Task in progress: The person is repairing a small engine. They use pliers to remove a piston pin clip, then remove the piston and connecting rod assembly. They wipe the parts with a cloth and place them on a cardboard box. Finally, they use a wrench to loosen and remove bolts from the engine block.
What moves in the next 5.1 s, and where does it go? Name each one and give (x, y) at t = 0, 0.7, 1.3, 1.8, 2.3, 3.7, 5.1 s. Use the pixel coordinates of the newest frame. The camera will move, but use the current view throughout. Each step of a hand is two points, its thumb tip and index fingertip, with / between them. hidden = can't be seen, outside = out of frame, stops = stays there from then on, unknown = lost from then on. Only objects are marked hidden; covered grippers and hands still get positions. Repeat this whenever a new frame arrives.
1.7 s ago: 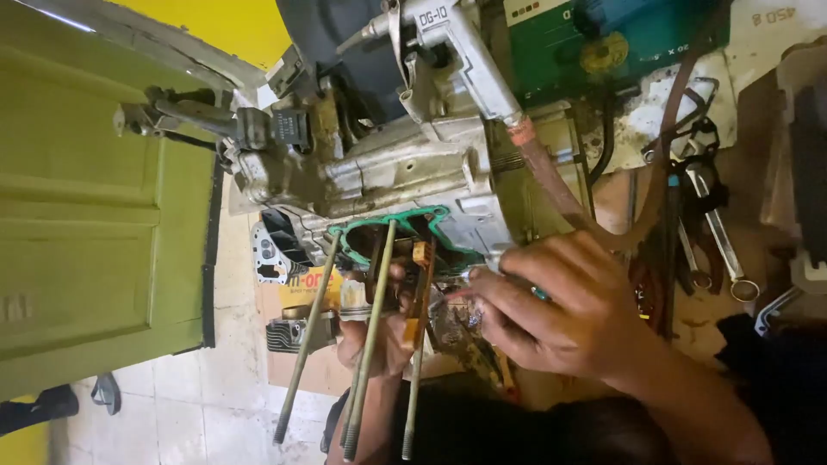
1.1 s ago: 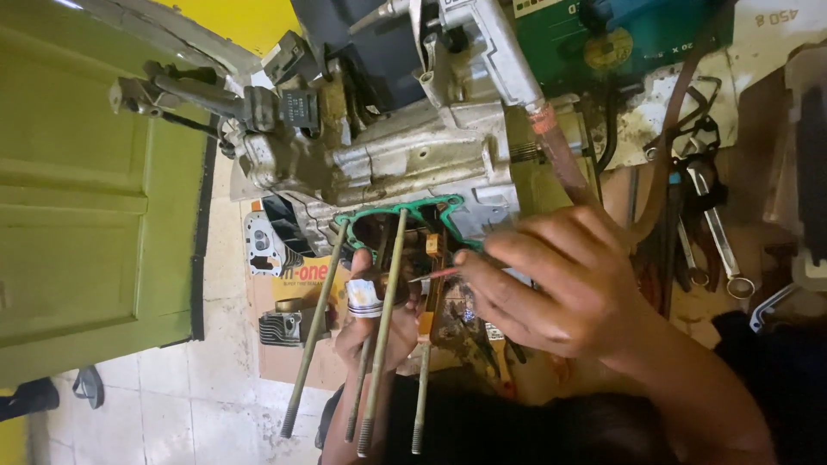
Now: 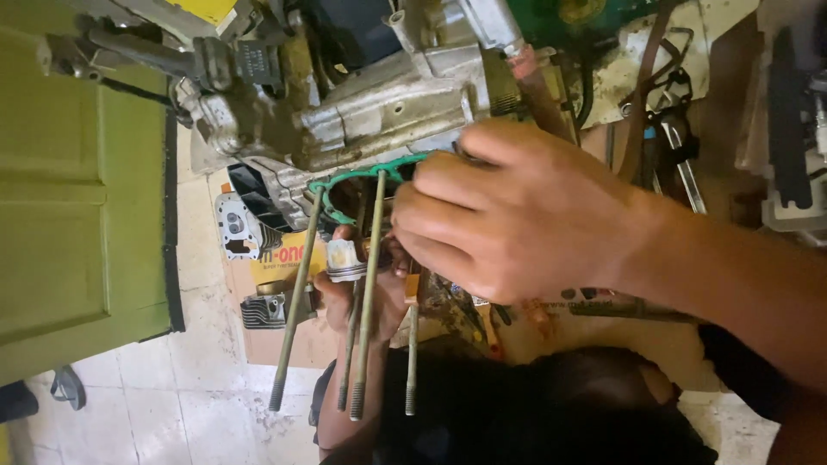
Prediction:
small red-shafted screwdriver: (410, 232) (414, 235) (414, 246) (413, 247) (413, 247) (389, 247) (430, 241)
silver piston: (346, 260) (357, 272) (360, 272) (359, 270) (360, 269) (357, 262) (364, 269)
left hand: (323, 277)/(350, 231) (334, 282)/(356, 241) (335, 283)/(357, 243) (335, 276)/(358, 240) (337, 276)/(360, 239) (335, 278)/(358, 238) (359, 296)/(365, 232)
right hand: (404, 196)/(408, 213) (435, 218)/(436, 221) (437, 240)/(434, 239) (435, 254)/(434, 238) (436, 255)/(432, 241) (406, 227)/(403, 221) (469, 242)/(451, 230)

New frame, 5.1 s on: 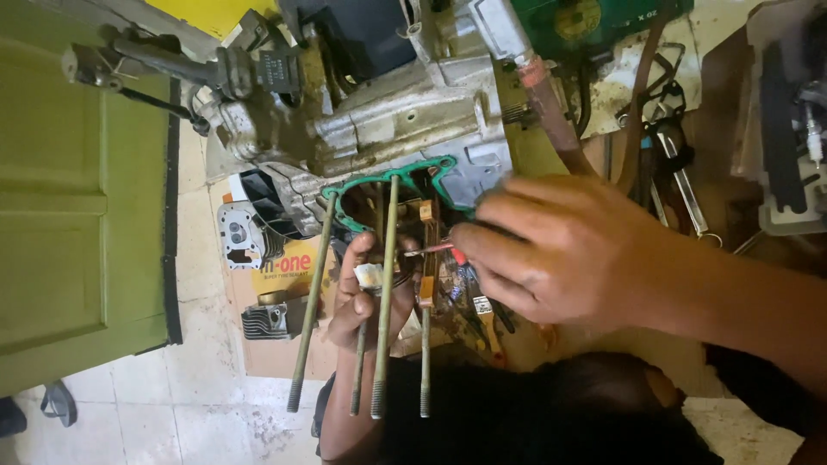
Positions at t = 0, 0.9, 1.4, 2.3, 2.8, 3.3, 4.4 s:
small red-shafted screwdriver: (439, 247) (433, 244) (418, 248) hidden hidden (503, 301) (172, 349)
silver piston: (372, 276) (368, 269) (368, 270) (369, 267) (376, 260) (404, 248) (403, 271)
left hand: (368, 303)/(372, 240) (349, 286)/(368, 241) (351, 287)/(369, 241) (350, 280)/(374, 211) (352, 284)/(381, 220) (372, 279)/(393, 226) (392, 288)/(404, 246)
right hand: (477, 247)/(460, 236) (469, 250)/(446, 239) (457, 248)/(430, 248) (420, 243)/(429, 242) (445, 233)/(463, 240) (544, 295)/(568, 262) (322, 361)/(319, 353)

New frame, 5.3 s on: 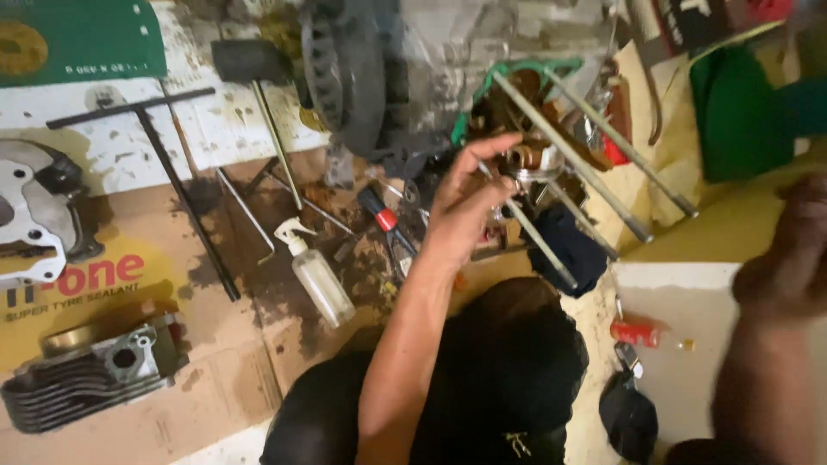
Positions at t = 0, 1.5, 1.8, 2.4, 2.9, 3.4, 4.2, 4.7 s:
needle-nose pliers with red and blue handles: hidden hidden hidden hidden hidden (632, 154) (568, 160) (578, 138)
silver piston: (532, 161) (492, 157) (498, 160) (453, 167) (459, 185) (492, 177) (476, 179) (498, 170)
left hand: (511, 191)/(516, 149) (490, 185)/(467, 143) (499, 184)/(477, 136) (445, 191)/(458, 154) (473, 202)/(443, 162) (499, 193)/(478, 149) (484, 198)/(463, 152) (505, 190)/(488, 146)

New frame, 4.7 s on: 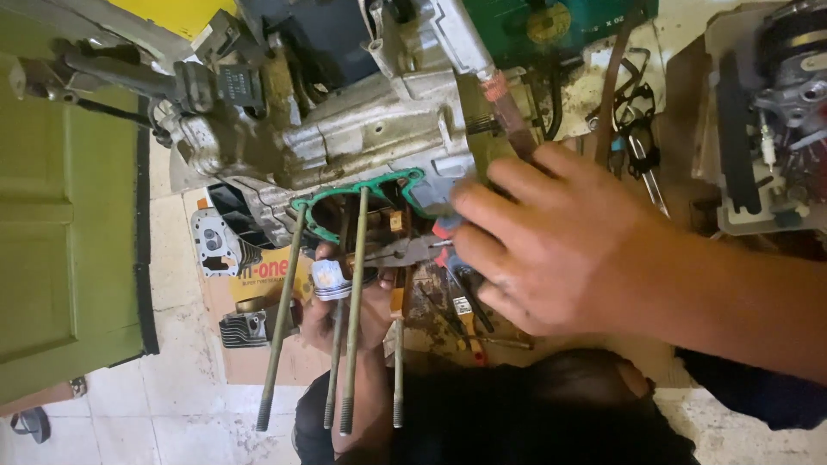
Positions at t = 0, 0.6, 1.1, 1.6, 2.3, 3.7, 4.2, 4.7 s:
needle-nose pliers with red and blue handles: (433, 248) (427, 258) (423, 260) (416, 259) (421, 263) (391, 259) (403, 260) (401, 270)
silver piston: (331, 278) (339, 283) (341, 283) (343, 282) (342, 281) (344, 278) stops
left hand: (323, 301)/(328, 253) (327, 302)/(337, 254) (333, 303)/(339, 256) (328, 297)/(342, 259) (329, 293)/(339, 259) (328, 291)/(343, 258) (331, 291)/(341, 258) (337, 289)/(346, 254)
right hand: (477, 289)/(462, 226) (442, 275)/(490, 242) (437, 285)/(466, 257) (438, 275)/(500, 305) (431, 298)/(491, 313) (482, 262)/(417, 243) (431, 268)/(415, 251) (438, 298)/(421, 277)

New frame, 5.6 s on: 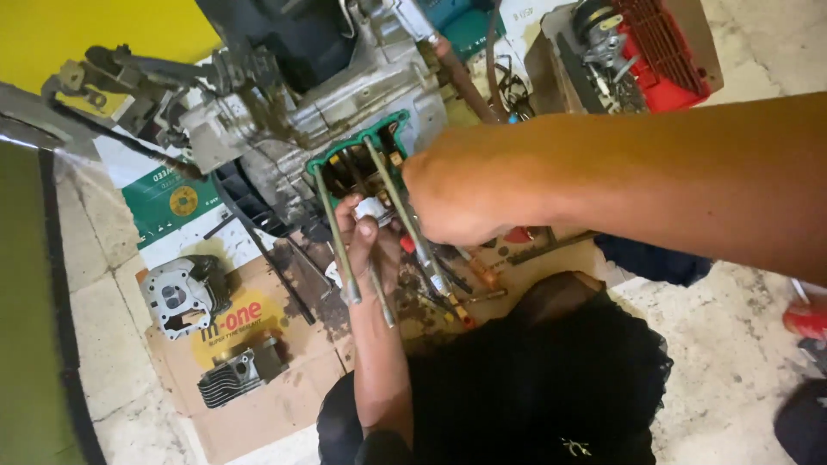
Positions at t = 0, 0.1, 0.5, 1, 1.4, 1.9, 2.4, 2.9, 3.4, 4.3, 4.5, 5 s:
needle-nose pliers with red and blue handles: (419, 189) (419, 190) (419, 193) (477, 154) (456, 183) (456, 187) (453, 194) (449, 195) (453, 189) (469, 197) (489, 205) (517, 240)
silver piston: (372, 212) (376, 212) (375, 215) (373, 223) (374, 226) (371, 219) (362, 226) (357, 233) (356, 234) (381, 219) (394, 223) (388, 231)
left hand: (371, 227)/(359, 203) (374, 223)/(363, 199) (367, 224)/(362, 199) (365, 235)/(358, 207) (361, 244)/(359, 217) (349, 251)/(356, 222) (329, 257)/(362, 247) (331, 264)/(337, 227) (331, 261)/(341, 228) (372, 245)/(363, 219) (376, 238)/(372, 221) (348, 252)/(362, 213)
right hand: (460, 221)/(434, 196) (452, 230)/(453, 219) (459, 208)/(439, 196) (513, 181)/(504, 166) (475, 199)/(472, 195) (485, 209)/(476, 194) (479, 184)/(486, 187) (478, 189)/(488, 189) (460, 178)/(472, 170) (482, 197)/(485, 177) (506, 215)/(512, 192) (516, 255)/(551, 244)

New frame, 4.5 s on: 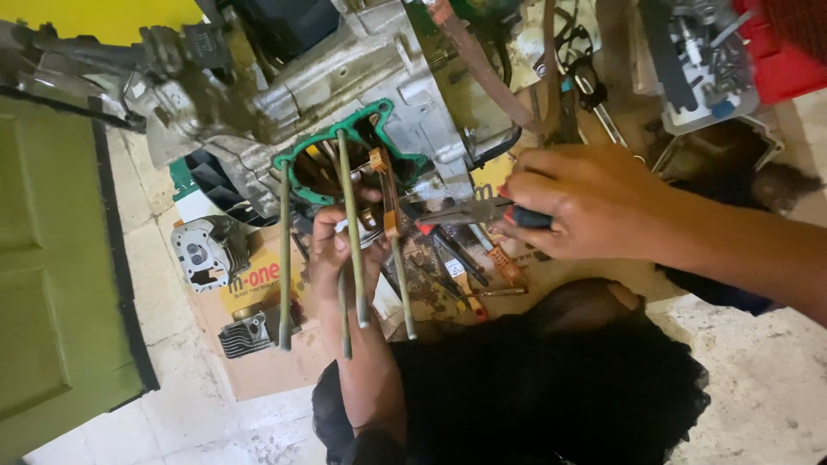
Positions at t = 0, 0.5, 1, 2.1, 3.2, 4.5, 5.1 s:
needle-nose pliers with red and blue handles: (488, 211) (504, 269) (453, 355) (485, 346) (559, 315) hidden hidden
silver piston: (359, 231) (352, 239) (342, 283) stops
left hand: (347, 241)/(346, 220) (302, 264)/(338, 207) (379, 435)/(345, 415) outside (692, 66)/(688, 57) (405, 306)/(401, 295) (429, 314)/(424, 304)
right hand: (507, 224)/(518, 197) (501, 287)/(546, 280) (451, 379)/(496, 366) (478, 362)/(503, 361) (536, 310)/(555, 320) (502, 284)/(510, 265) (477, 307)/(485, 292)

